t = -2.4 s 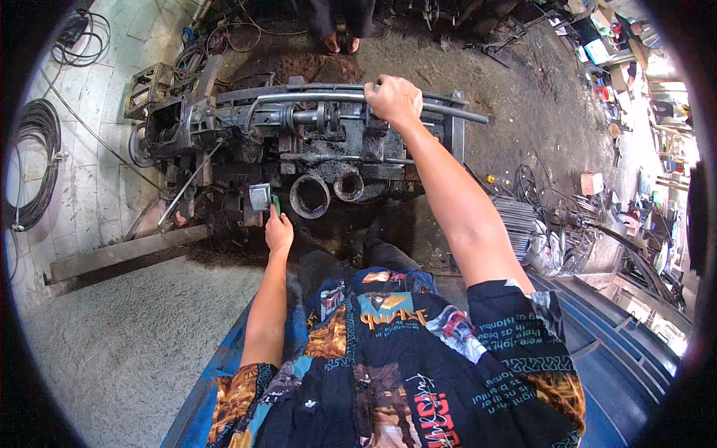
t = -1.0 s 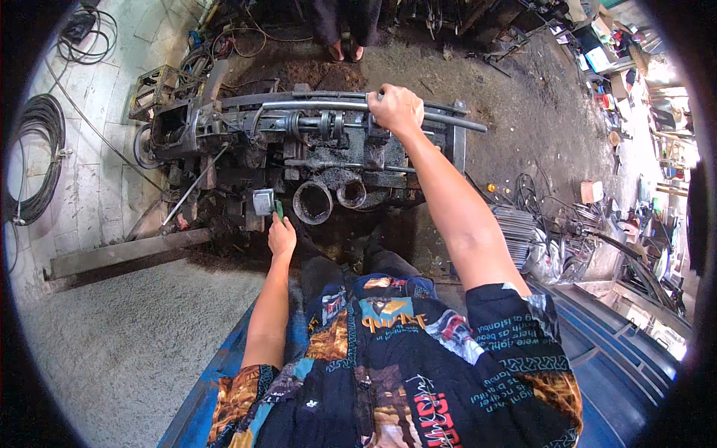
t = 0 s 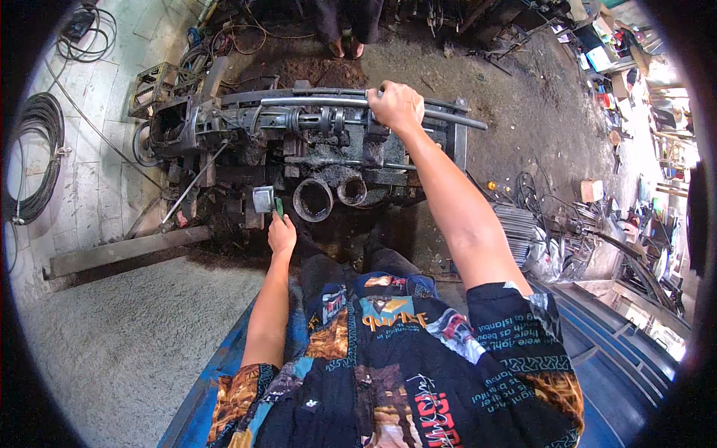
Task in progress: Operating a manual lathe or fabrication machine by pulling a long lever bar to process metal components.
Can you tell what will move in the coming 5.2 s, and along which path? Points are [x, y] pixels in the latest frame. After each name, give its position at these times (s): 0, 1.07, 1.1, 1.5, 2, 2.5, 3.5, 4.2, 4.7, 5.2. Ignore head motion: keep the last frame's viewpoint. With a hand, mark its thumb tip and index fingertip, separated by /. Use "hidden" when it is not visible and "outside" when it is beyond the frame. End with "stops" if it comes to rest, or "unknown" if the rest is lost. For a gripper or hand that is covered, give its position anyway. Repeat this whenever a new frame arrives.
thin metal gear shift rod: [194, 184] [194, 184] [194, 184] [194, 184] [194, 184] [194, 184] [202, 185] [173, 183] [161, 178] [162, 173]
dark gray rag: hidden hidden hidden hidden hidden hidden [163, 199] [183, 178] [139, 173] [128, 133]
left hand: [285, 215]/[276, 211] [284, 215]/[275, 212] [284, 215]/[275, 212] [285, 216]/[278, 216] [295, 224]/[291, 228] [269, 237]/[259, 235] [149, 156]/[150, 152] [201, 188]/[197, 171] [145, 178]/[141, 176] [146, 130]/[139, 129]
right hand: [374, 89]/[386, 96] [370, 89]/[382, 95] [370, 90]/[382, 95] [370, 90]/[383, 96] [373, 90]/[385, 96] [384, 84]/[389, 72] [225, 161]/[216, 164] [191, 169]/[193, 172] [179, 164]/[183, 166] [180, 161]/[180, 166]

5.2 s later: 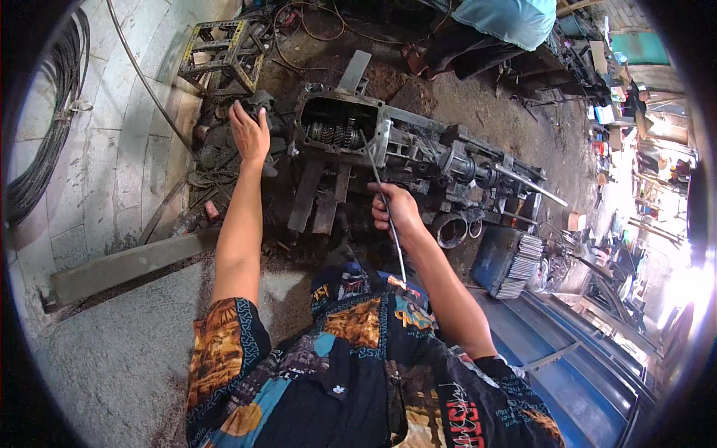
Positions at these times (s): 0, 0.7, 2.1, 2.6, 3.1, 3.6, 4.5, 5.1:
thin metal gear shift rod: [385, 204] [372, 178] [393, 131] [395, 144] [421, 196] [439, 227] [444, 218] [445, 225]
dark gray rag: [255, 110] [261, 109] [257, 108] [260, 108] [253, 111] [288, 156] [319, 194] [302, 179]
left hand: [262, 109]/[244, 103] [263, 109]/[249, 118] [261, 106]/[247, 117] [261, 109]/[247, 117] [245, 113]/[236, 118] [272, 151]/[262, 148] [313, 192]/[302, 185] [307, 181]/[284, 176]
right hand: [382, 186]/[369, 187] [370, 153]/[368, 162] [408, 140]/[410, 141] [402, 155]/[405, 159] [422, 203]/[420, 201] [434, 213]/[431, 214] [434, 194]/[434, 197] [437, 199]/[432, 204]

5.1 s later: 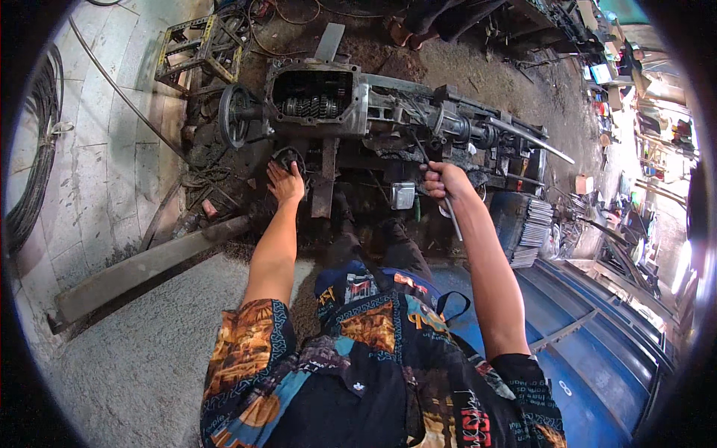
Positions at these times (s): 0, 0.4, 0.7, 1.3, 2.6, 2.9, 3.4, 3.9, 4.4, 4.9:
green switch lever: [418, 208] [418, 208] [418, 208] [418, 208] [418, 208] [418, 208] [393, 203] [403, 197] [390, 195] [399, 199]
thin metal gear shift rod: [440, 188] [432, 188] [426, 187] [426, 186] hidden [400, 184] stops
left hand: [293, 162]/[270, 160] [301, 172]/[277, 159] [308, 177]/[285, 159] [307, 174]/[288, 155] [471, 137]/[465, 101] [458, 184]/[449, 176] [407, 210]/[398, 212] [406, 195]/[410, 206] [397, 201]/[385, 195] [408, 203]/[395, 199]
right hand: [431, 163]/[426, 169] [427, 165]/[420, 168] [418, 161]/[414, 163] [424, 150]/[409, 160] [515, 142]/[520, 127] stops

